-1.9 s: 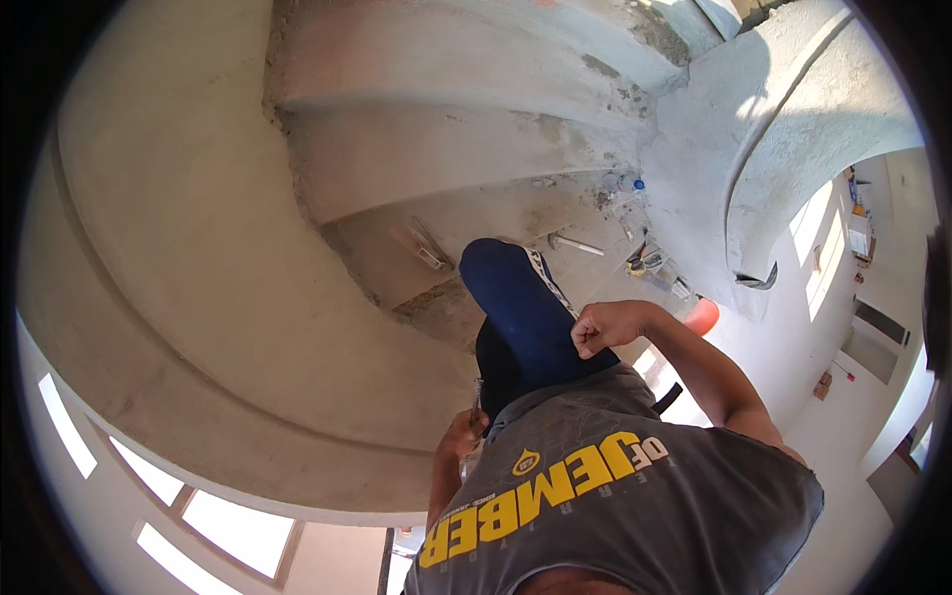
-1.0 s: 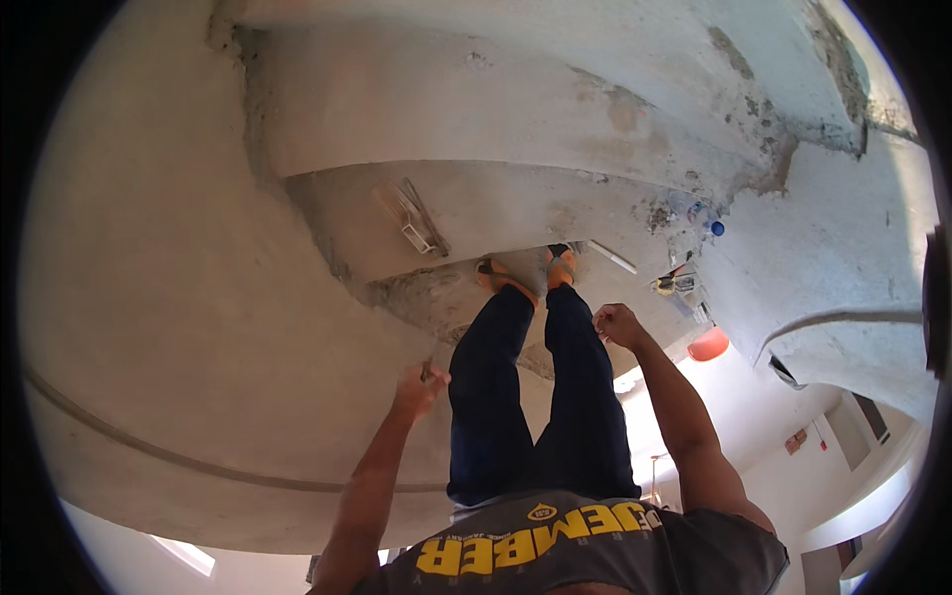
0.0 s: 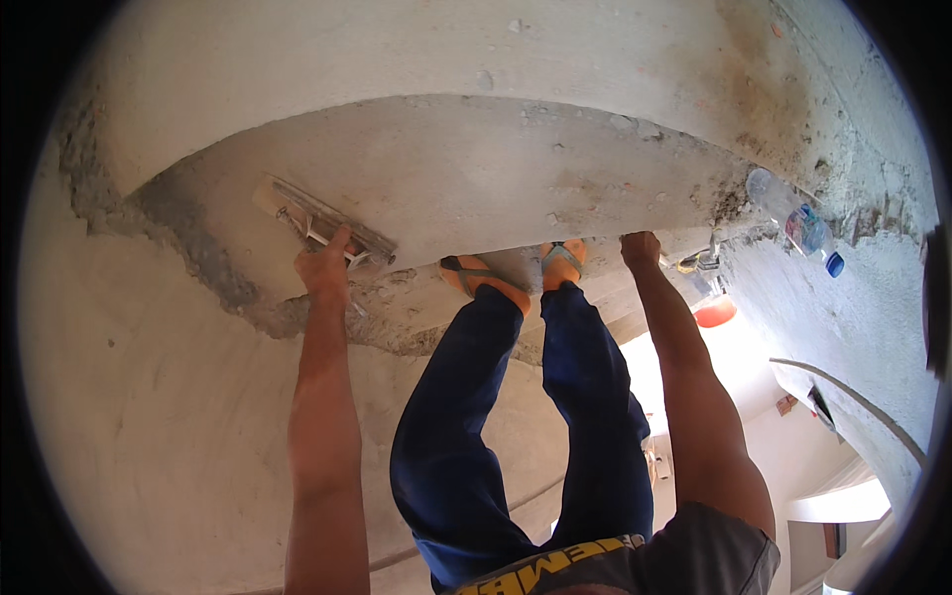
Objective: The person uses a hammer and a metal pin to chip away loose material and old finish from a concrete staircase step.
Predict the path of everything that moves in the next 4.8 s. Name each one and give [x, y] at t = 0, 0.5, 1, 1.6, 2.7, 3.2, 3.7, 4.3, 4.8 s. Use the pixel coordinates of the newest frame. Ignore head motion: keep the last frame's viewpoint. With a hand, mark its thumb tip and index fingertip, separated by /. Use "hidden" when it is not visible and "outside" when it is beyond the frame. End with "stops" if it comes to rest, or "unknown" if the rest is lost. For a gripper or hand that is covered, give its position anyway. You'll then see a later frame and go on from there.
claw hammer with white handle: [637, 264] [637, 283] [641, 381] [648, 454] hidden hidden hidden hidden hidden
metal chisel pin: [302, 238] [482, 250] [708, 240] [391, 395] hidden hidden hidden hidden hidden
plastering trowel bundled with metal tools: [327, 223] [499, 208] [724, 189] [731, 198] hidden hidden hidden hidden hidden
left hand: [347, 225]/[338, 232] [518, 213]/[506, 212] [736, 200]/[721, 208] [416, 418]/[422, 416] unknown
right hand: [619, 240]/[628, 243] [624, 295]/[633, 292] [626, 373]/[632, 375] [631, 425]/[639, 422] unknown

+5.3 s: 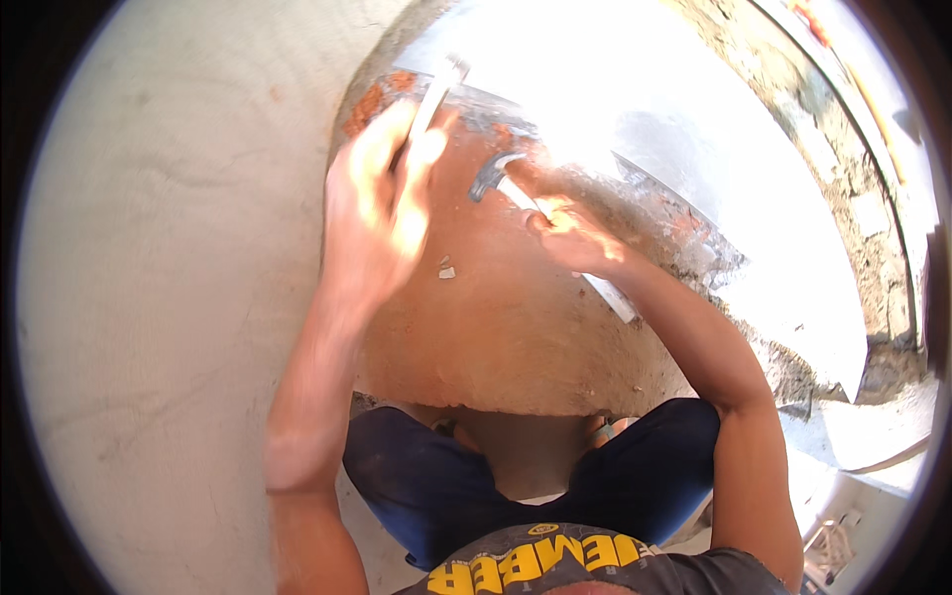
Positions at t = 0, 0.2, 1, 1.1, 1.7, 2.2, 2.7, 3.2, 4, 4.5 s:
claw hammer with white handle: [535, 214] [579, 183] [561, 174] [596, 175] [500, 310] hidden hidden hidden [456, 221] hidden
metal chisel pin: [424, 116] [409, 116] [369, 117] [368, 112] [323, 93] [312, 97] [315, 100] [315, 98] [313, 102] [316, 106]
left hand: [432, 126]/[441, 121] outside [387, 98]/[391, 107] [382, 94]/[386, 107] [345, 83]/[353, 103] [345, 87]/[327, 126] [350, 87]/[329, 128] [351, 84]/[331, 125] stops
right hand: [529, 213]/[535, 227] [534, 118]/[533, 142] [559, 159]/[524, 174] [600, 161]/[552, 164] [420, 95]/[443, 94] [300, 20]/[315, 42] [392, 77]/[386, 76] [395, 118]/[394, 118] [356, 46]/[356, 47] [377, 133]/[370, 142]

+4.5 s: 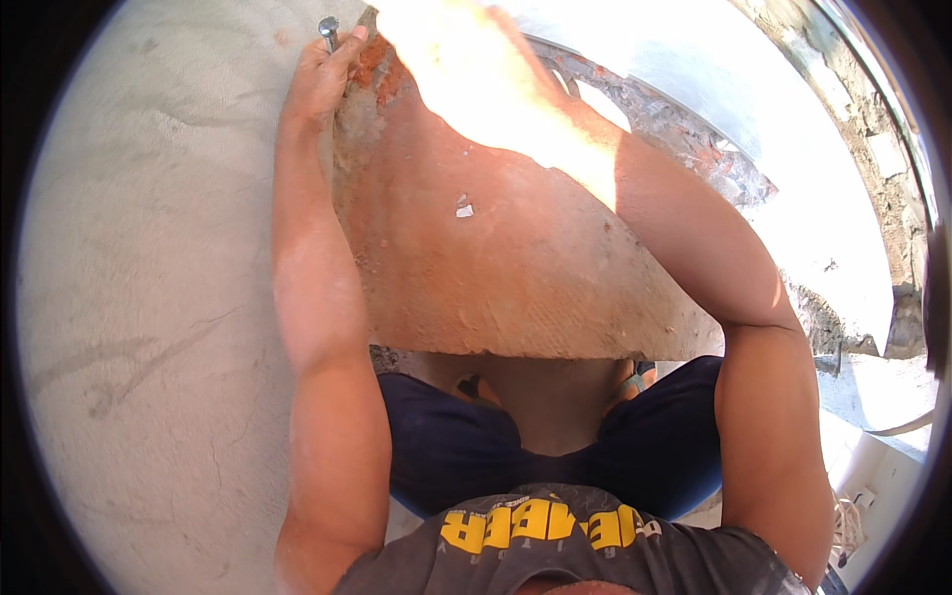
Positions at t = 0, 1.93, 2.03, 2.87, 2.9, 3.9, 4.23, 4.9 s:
metal chisel pin: [333, 46] [315, 26] [327, 34] [344, 43] [341, 43] [334, 47] stops
left hand: [367, 27]/[357, 64] [330, 9]/[341, 8] [337, 11]/[348, 3] [357, 31]/[354, 27] [355, 32]/[353, 28] [348, 36]/[346, 38] stops
right hand: [402, 34]/[393, 49] outside outside outside outside/[447, 6] [414, 10]/[423, 19] [416, 26]/[426, 36] outside

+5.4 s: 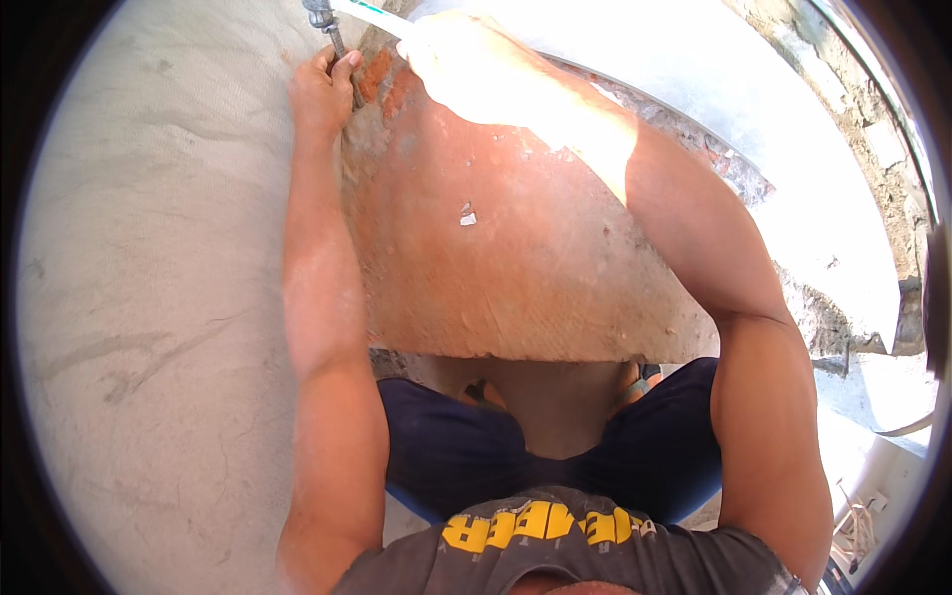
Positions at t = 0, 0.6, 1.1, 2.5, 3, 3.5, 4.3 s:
claw hammer with white handle: [396, 25] [401, 23] [405, 21] hidden hidden [413, 61] [431, 81]
metal chisel pin: [344, 57] [346, 57] [353, 53] [357, 82] stops
left hand: [358, 49]/[354, 53] [359, 48]/[355, 53] [364, 50]/[358, 54] [374, 87]/[363, 98] [380, 85]/[370, 93] [374, 89]/[364, 98] [375, 92]/[364, 101]
right hand: [404, 43]/[424, 59] outside [420, 45]/[420, 59] [439, 0]/[443, 24] [414, 45]/[406, 44] [430, 86]/[435, 99] [429, 71]/[434, 93]

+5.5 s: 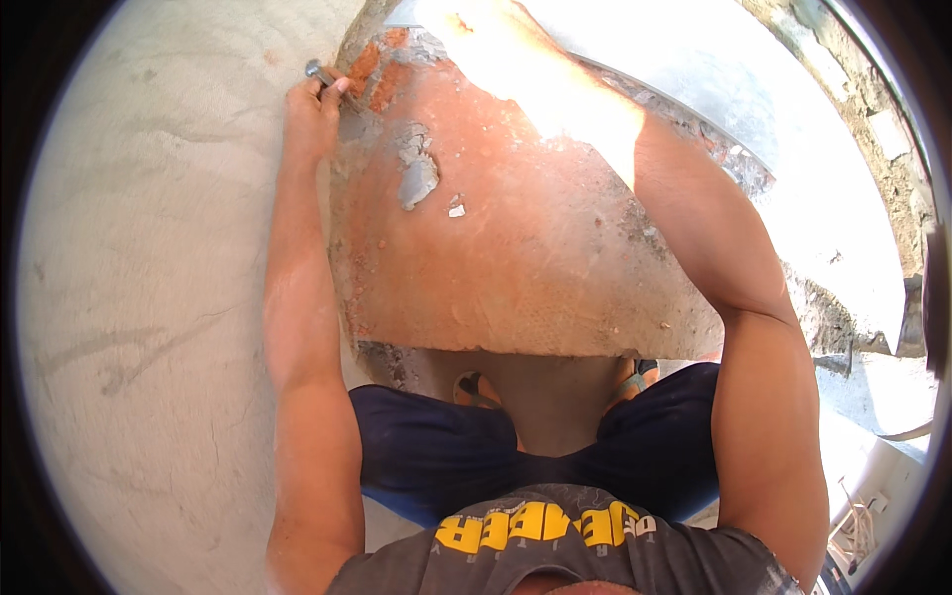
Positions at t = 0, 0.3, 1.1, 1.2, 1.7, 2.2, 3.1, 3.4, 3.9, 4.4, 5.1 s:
claw hammer with white handle: hidden hidden [397, 40] [422, 83] [404, 77] [386, 60] [406, 17] [392, 13] [419, 35] [397, 19] [408, 58]
metal chisel pin: [333, 86] [337, 81] [339, 83] [342, 83] [342, 92] [343, 99] [351, 64] stops
left hand: [342, 81]/[342, 88] [348, 73]/[344, 76] [358, 79]/[350, 88] [358, 80]/[347, 91] [361, 89]/[353, 93] [360, 93]/[357, 96] [365, 63]/[362, 67] [376, 66]/[373, 72] [378, 68]/[372, 74] [374, 66]/[371, 73] [370, 66]/[365, 72]
right hand: [424, 14]/[434, 32] outside/[419, 14] [424, 78]/[427, 78] [428, 100]/[439, 103] [424, 103]/[432, 107] [411, 92]/[427, 88] [405, 38]/[410, 40] [416, 49]/[417, 49] [437, 57]/[428, 54] [398, 29]/[402, 30] [423, 69]/[424, 74]

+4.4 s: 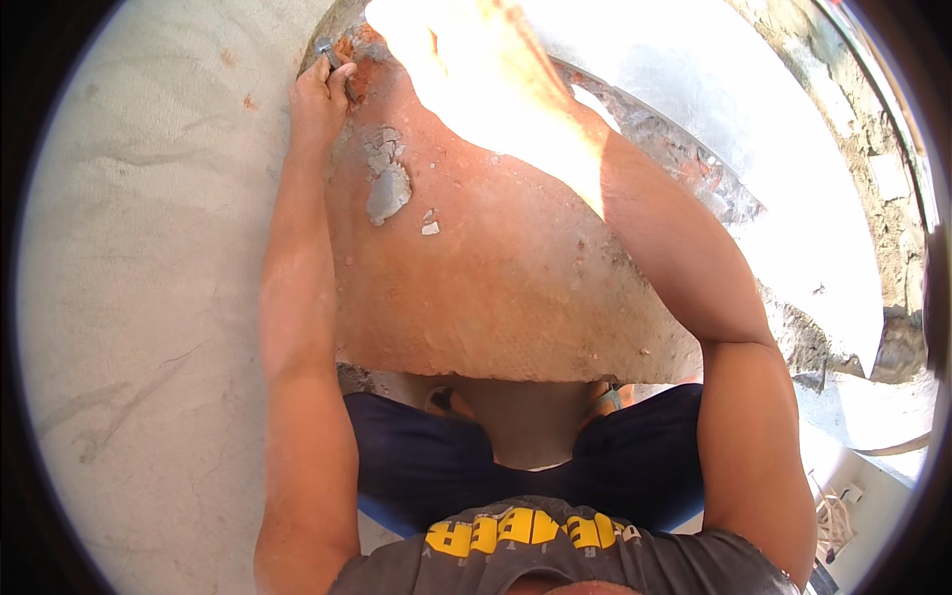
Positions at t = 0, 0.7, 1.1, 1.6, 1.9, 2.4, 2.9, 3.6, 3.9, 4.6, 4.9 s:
claw hammer with white handle: [384, 12] [391, 57] [397, 46] outside [394, 47] [395, 48] [375, 21] [393, 56] [395, 9] [436, 30] [452, 147]
metal chisel pin: [332, 61] [332, 61] [330, 58] [328, 60] [340, 54] [342, 58] [338, 58] [345, 57] [361, 103] [330, 79] [267, 49]
left hand: [351, 61]/[347, 68] [346, 61]/[340, 66] [345, 60]/[340, 65] [342, 63]/[338, 67] [353, 60]/[348, 64] [356, 60]/[350, 70] [353, 63]/[345, 74] [354, 62]/[347, 68] [369, 93]/[364, 92] [346, 82]/[346, 90] [279, 32]/[290, 42]
right hand: [384, 25]/[388, 26] [407, 71]/[408, 76] [422, 66]/[419, 76] [378, 18]/[395, 24] [395, 34]/[410, 47] [398, 49]/[419, 67] [384, 41]/[407, 64] [393, 64]/[420, 85] [403, 28]/[407, 58] [457, 62]/[470, 89] [470, 158]/[488, 162]

